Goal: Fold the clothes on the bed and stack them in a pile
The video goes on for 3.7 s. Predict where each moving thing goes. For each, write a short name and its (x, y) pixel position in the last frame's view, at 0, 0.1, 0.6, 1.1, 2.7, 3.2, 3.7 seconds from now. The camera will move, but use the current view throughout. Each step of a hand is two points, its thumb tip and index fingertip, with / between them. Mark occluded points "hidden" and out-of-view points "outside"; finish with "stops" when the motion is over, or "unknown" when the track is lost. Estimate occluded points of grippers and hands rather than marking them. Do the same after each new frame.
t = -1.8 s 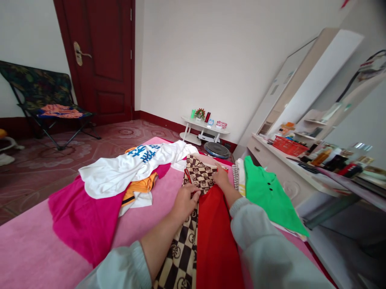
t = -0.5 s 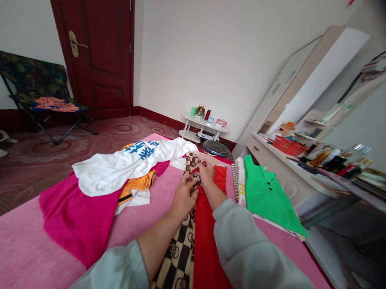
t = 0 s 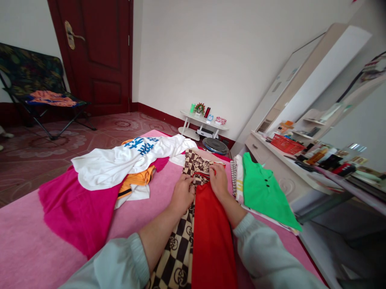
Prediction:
red and brown checkered polo shirt: (197, 218) (197, 216) (196, 216) (195, 230) (210, 274) (202, 216) (200, 213)
left hand: (192, 186)/(198, 181) (196, 189)/(201, 182) (193, 187)/(194, 184) (191, 187)/(194, 182) (202, 228)/(204, 220) (203, 209)/(200, 192) (193, 197)/(190, 183)

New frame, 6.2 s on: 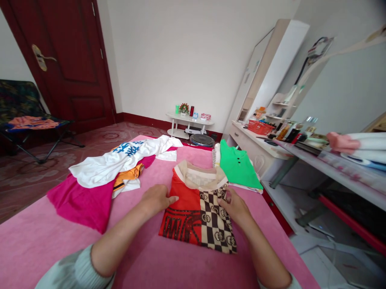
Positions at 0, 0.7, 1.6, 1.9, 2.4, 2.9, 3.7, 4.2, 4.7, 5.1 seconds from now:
red and brown checkered polo shirt: (199, 207) (204, 194) (206, 210) (220, 201) (231, 179) (238, 167) (236, 162) (239, 168) stops
left hand: (177, 197)/(167, 201) (206, 220)/(212, 222) (217, 183)/(227, 184) (191, 169)/(195, 168) (192, 173)/(192, 169) (193, 173)/(193, 169) (193, 174)/(193, 170) (187, 177)/(186, 168) unknown
right hand: (220, 199)/(224, 186) (203, 196)/(202, 187) (206, 193)/(207, 185) (230, 186)/(227, 181) unknown

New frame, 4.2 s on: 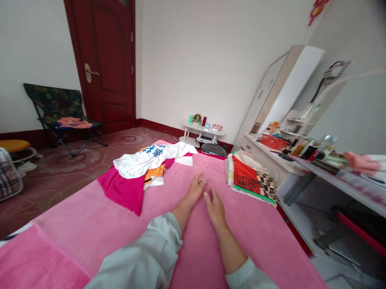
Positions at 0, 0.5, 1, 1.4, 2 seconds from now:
white T-shirt with blue lettering: (150, 157) (150, 157) (152, 155) (211, 195) (209, 195)
right hand: (206, 191)/(210, 187) (207, 199)/(203, 198) (206, 200)/(203, 199) (254, 191)/(235, 187) (228, 196)/(233, 190)

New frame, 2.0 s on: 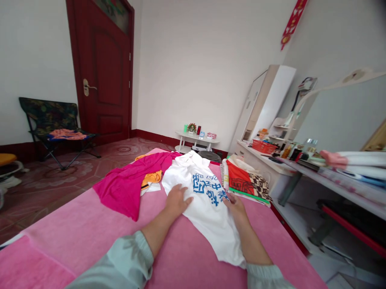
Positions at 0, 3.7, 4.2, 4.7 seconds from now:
white T-shirt with blue lettering: (205, 199) (197, 223) (211, 221) (208, 227)
left hand: (191, 197)/(188, 188) (169, 175)/(164, 179) (169, 174)/(167, 180) unknown
right hand: (223, 197)/(228, 192) (215, 210)/(220, 206) (255, 180)/(259, 179) (222, 187)/(226, 178)

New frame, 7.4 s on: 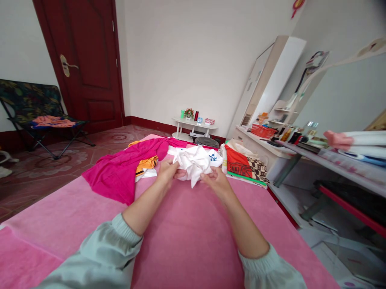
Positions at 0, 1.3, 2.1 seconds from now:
right hand: (201, 172)/(207, 167) (206, 179)/(207, 179) (231, 165)/(228, 166)

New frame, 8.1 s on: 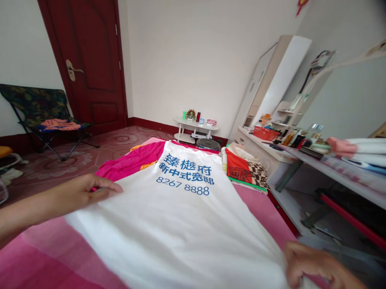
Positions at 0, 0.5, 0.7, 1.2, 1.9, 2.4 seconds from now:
white T-shirt with blue lettering: (182, 207) (183, 202) (183, 201) (184, 195) stops

